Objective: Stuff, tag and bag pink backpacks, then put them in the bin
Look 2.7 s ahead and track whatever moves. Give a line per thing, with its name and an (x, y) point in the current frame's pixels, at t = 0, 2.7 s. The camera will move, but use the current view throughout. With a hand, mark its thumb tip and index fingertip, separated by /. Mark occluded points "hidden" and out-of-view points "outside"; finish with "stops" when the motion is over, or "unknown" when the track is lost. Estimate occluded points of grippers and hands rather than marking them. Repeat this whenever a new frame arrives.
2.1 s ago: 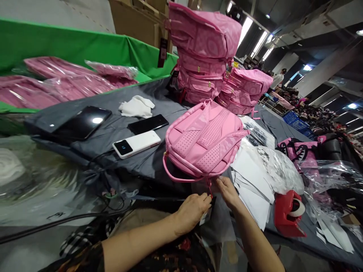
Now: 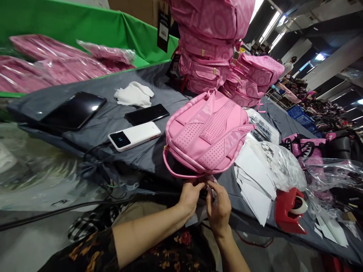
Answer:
right hand: (212, 191)/(210, 183) (311, 237)/(309, 248)

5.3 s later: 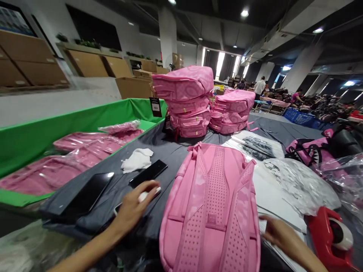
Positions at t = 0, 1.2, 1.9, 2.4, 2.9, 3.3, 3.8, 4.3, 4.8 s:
pink backpack: (213, 212) (212, 186) (207, 183) (215, 185) (215, 188) (218, 190) (210, 193) (210, 193) (212, 189)
white power bank: (138, 201) (148, 187) stops
right hand: (259, 233)/(256, 224) (185, 158)/(186, 162) (190, 142)/(189, 141) (223, 225)/(219, 222) (248, 150)/(249, 154) (257, 157)/(258, 159) (241, 147)/(241, 152) (232, 146)/(235, 153) (229, 151)/(226, 150)

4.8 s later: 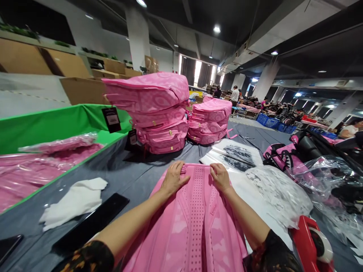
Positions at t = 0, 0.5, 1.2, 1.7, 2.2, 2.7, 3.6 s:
pink backpack: (193, 219) (190, 251) (188, 238) (188, 222) (196, 227) (181, 233) (185, 217)
left hand: (188, 174)/(187, 165) (185, 190)/(187, 187) (206, 204)/(197, 181) (203, 198)/(200, 182) (205, 197)/(202, 181) (195, 184)/(198, 182) (192, 245)/(196, 234)
right hand: (210, 168)/(207, 167) (210, 189)/(206, 188) (205, 171)/(205, 170) (208, 174)/(205, 168) (211, 171)/(209, 167) (186, 236)/(182, 220) outside

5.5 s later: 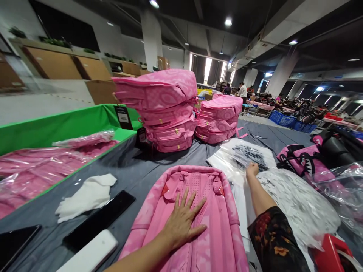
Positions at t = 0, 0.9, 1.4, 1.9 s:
pink backpack: (190, 223) outside stops
clear plastic bag: (245, 156) (196, 186) (188, 193) (186, 205)
left hand: (205, 229)/(205, 200) (166, 216)/(162, 223) (147, 201)/(154, 191) (130, 211)/(139, 206)
right hand: (240, 159)/(241, 162) (197, 181)/(198, 191) (200, 210)/(198, 206) (232, 212)/(232, 213)

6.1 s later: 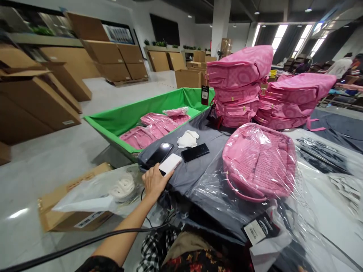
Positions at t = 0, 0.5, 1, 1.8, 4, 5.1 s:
black barcode hang tag: (260, 229) (252, 233) (260, 245) (255, 249) hidden hidden
translucent white tag sleeve: (271, 248) (263, 264) (277, 269) outside hidden hidden
clear plastic bag: (255, 178) (255, 178) (255, 178) (255, 178) (250, 185) (248, 191)
left hand: (171, 170)/(158, 164) (219, 234)/(227, 228) (269, 237)/(262, 227) (265, 236)/(251, 233) (207, 195)/(216, 188) unknown

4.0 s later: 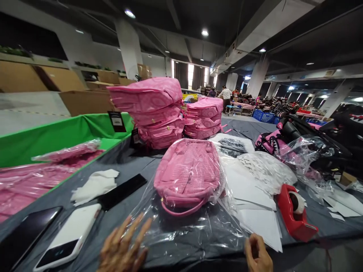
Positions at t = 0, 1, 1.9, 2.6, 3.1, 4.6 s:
clear plastic bag: (187, 196) (187, 204) (188, 201) (183, 200) (185, 191) (185, 183)
right hand: (246, 239)/(247, 243) (264, 234)/(265, 235) (247, 218)/(252, 226) (252, 240)/(255, 226) (261, 217)/(254, 219) (262, 204)/(264, 209)

